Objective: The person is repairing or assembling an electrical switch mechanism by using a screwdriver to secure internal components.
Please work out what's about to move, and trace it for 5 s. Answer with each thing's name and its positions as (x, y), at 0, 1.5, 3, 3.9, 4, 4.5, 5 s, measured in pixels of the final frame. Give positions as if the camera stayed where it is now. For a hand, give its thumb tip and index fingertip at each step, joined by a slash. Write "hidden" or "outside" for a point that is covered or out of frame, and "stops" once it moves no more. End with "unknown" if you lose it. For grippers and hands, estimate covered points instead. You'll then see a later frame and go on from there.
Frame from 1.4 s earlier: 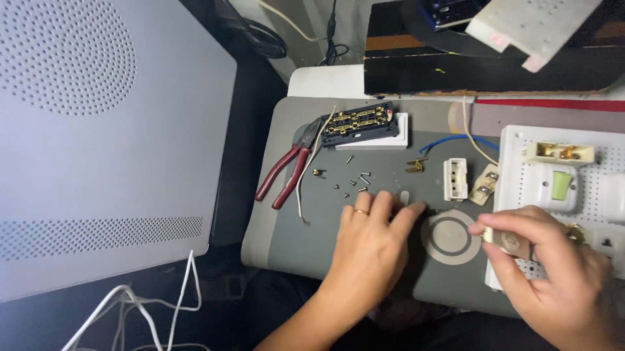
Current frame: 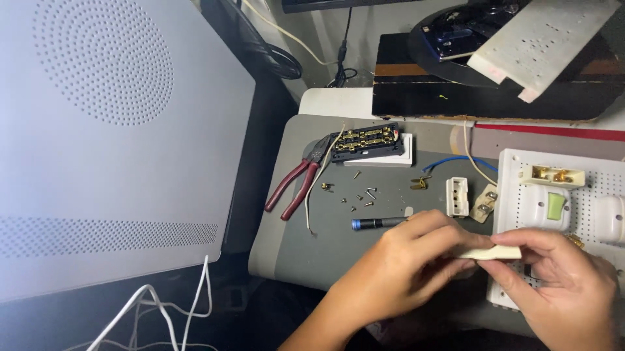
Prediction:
cream fuse carrier with brass contacts: (488, 253) (481, 250) (624, 254) (564, 255) (560, 256) (561, 256) (564, 264)
black screwdriver with blue cap: (381, 223) (381, 223) (382, 189) (494, 271) (495, 271) (490, 274) (488, 272)
left hand: (470, 261)/(490, 244) (458, 233)/(483, 232) (381, 207)/(376, 200) (474, 278)/(482, 265) (474, 278)/(482, 265) (476, 283)/(485, 271) (470, 278)/(476, 268)
right hand: (485, 258)/(503, 238) (508, 248)/(493, 249) outside/(581, 261) (587, 251)/(535, 270) (578, 250)/(532, 270) (560, 261)/(527, 270) (559, 269)/(530, 276)

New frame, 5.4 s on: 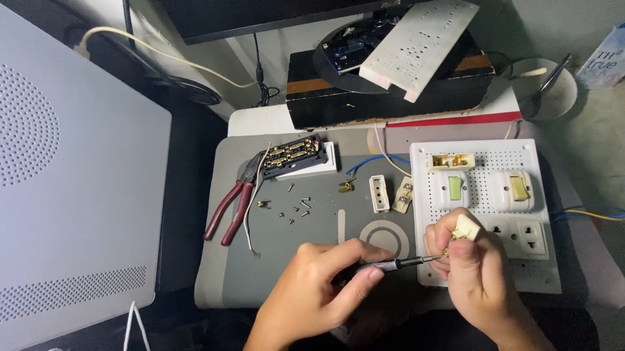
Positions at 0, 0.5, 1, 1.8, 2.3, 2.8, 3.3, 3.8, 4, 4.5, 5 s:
cream fuse carrier with brass contacts: (463, 233) (456, 247) (448, 263) (469, 261) (474, 257) (465, 248) (466, 248) (457, 243) (451, 245) stops
black screwdriver with blue cap: (387, 265) (383, 269) (385, 275) (399, 282) (405, 283) (407, 278) (409, 280) (398, 278) (388, 282) (399, 275) (392, 274)
left hand: (377, 271)/(386, 261) (378, 274)/(384, 269) (389, 279)/(400, 273) (406, 288)/(422, 274) (413, 289)/(431, 269) (412, 290)/(418, 267) (413, 293)/(417, 273) (408, 285)/(394, 285) (408, 292)/(399, 282) (396, 278)/(398, 289) (394, 279)/(401, 273)
right hand: (461, 240)/(440, 252) (448, 260)/(439, 255) (439, 280)/(443, 250) (460, 274)/(455, 251) (466, 269)/(461, 251) (460, 259)/(459, 249) (460, 261)/(458, 251) (453, 257)/(450, 250) (447, 257)/(444, 250) (444, 259)/(442, 254) (442, 255)/(440, 251)

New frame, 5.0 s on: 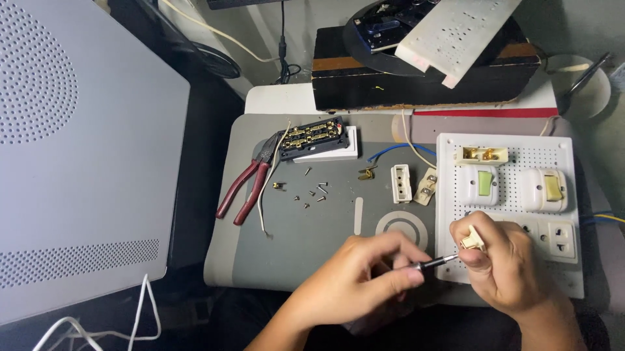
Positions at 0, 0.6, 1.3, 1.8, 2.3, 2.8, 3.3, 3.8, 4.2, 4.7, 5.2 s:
cream fuse carrier with brass contacts: (473, 240) (479, 235) (443, 244) (459, 238) (496, 232) (509, 229) (510, 239) (515, 243) (519, 233) (533, 224) (523, 220)
black screwdriver with blue cap: (418, 267) (419, 273) (419, 290) (332, 190) (292, 181) (266, 186) (228, 183) (233, 185) (251, 187) (259, 191) (287, 199)
brass terminal clip: (278, 185) (278, 185) (278, 185) (278, 185) (278, 185) (278, 185) (278, 185) (278, 185) (278, 185) (276, 185) (305, 201)
left hand: (420, 273)/(426, 267) (414, 263)/(428, 273) (415, 269)/(430, 270) (340, 203)/(335, 194) (297, 188)/(289, 193) (271, 189)/(271, 183) (229, 189)/(242, 166) (255, 187)/(245, 175) (267, 188)/(260, 184) (275, 195)/(266, 174) (307, 204)/(301, 197)
right hand: (468, 252)/(462, 248) (480, 244)/(466, 251) (452, 250)/(426, 267) (474, 230)/(447, 259) (520, 223)/(486, 253) (520, 221)/(501, 247) (517, 216)/(510, 243) (520, 217)/(518, 244) (523, 213)/(517, 239) (535, 209)/(528, 235) (535, 215)/(513, 237)

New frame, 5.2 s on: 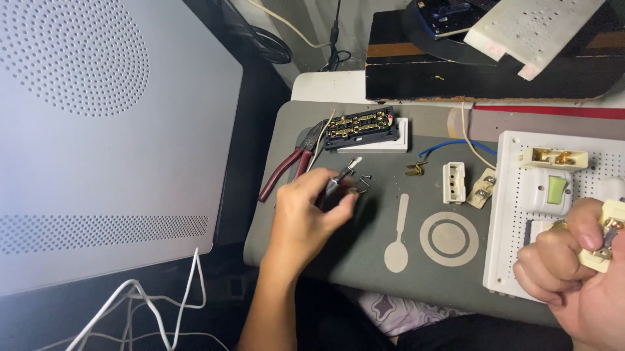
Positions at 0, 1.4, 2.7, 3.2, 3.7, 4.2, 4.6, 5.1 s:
cream fuse carrier with brass contacts: (604, 235) (592, 239) outside outside outside outside outside (616, 201)
black screwdriver with blue cap: (331, 188) (364, 209) (412, 217) (381, 163) (332, 176) (309, 171) (324, 174) (339, 179)
white perforated switchboard with wires: (566, 212) (566, 212) (566, 212) (566, 212) (566, 212) (566, 212) (581, 224) (534, 265)
brass terminal clip: (350, 192) (384, 230) (416, 219) (408, 191) stops
brass terminal clip: (415, 170) (415, 170) (415, 170) (400, 171) (394, 182) stops
left hand: (351, 195)/(346, 187) (380, 219)/(395, 229) (411, 226)/(401, 217) (404, 174)/(391, 165) (351, 172)/(349, 170) (324, 165)/(331, 164) (339, 168)/(347, 167) (357, 177)/(359, 174)
right hand: (622, 230)/(588, 253) outside/(569, 260) outside/(600, 257) outside unknown

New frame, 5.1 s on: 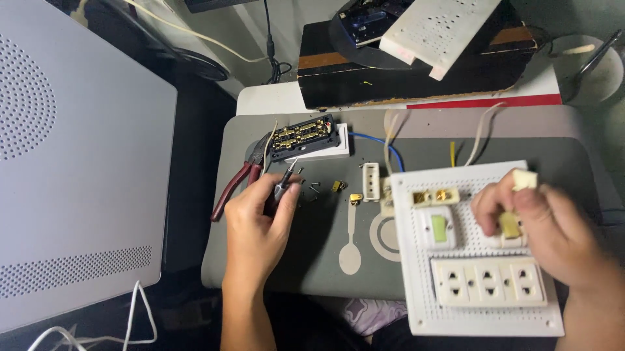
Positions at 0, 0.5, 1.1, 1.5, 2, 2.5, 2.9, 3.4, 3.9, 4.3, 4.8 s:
cream fuse carrier with brass contacts: (524, 182) (487, 215) (495, 201) (493, 202) (490, 202) (508, 193) (512, 194) (509, 195) (507, 203) stops
black screwdriver with blue cap: (278, 191) (292, 199) (379, 242) (390, 227) (407, 241) (406, 218) (399, 225) (392, 220) (407, 215) (414, 229) (412, 228)
white perforated switchboard with wires: (473, 249) (448, 259) (443, 249) (444, 251) (446, 251) (458, 256) (461, 257) (454, 248) (450, 238) stops
left hand: (295, 187)/(298, 184) (306, 197)/(304, 182) (400, 249)/(376, 246) (390, 233)/(382, 242) (402, 246)/(432, 243) (409, 236)/(423, 222) (402, 235)/(413, 224) (406, 234)/(413, 222) (397, 210)/(417, 213) (406, 231)/(417, 215) (411, 230)/(424, 221)
right hand: (526, 191)/(502, 225) (483, 214)/(488, 253) (498, 201)/(490, 236) (496, 203)/(489, 237) (493, 206)/(486, 237) (525, 178)/(502, 219) (528, 178)/(505, 220) (522, 183)/(501, 223) (514, 189)/(502, 231) stops

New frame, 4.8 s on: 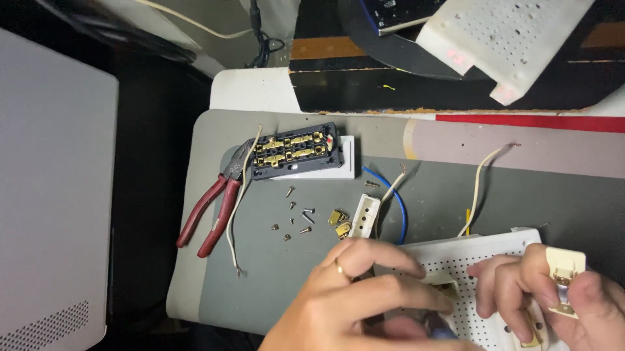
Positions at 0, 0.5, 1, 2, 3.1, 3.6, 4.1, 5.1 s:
black screwdriver with blue cap: (437, 327) (338, 331) (259, 234) (438, 337) (440, 331) (420, 350) (402, 338) (460, 343)
left hand: (434, 320)/(461, 333) (371, 342)/(388, 313) (260, 239)/(187, 217) (461, 349)/(459, 302) (457, 343)/(467, 341) (441, 348)/(455, 311) (421, 326)/(424, 306) (459, 342)/(477, 311)

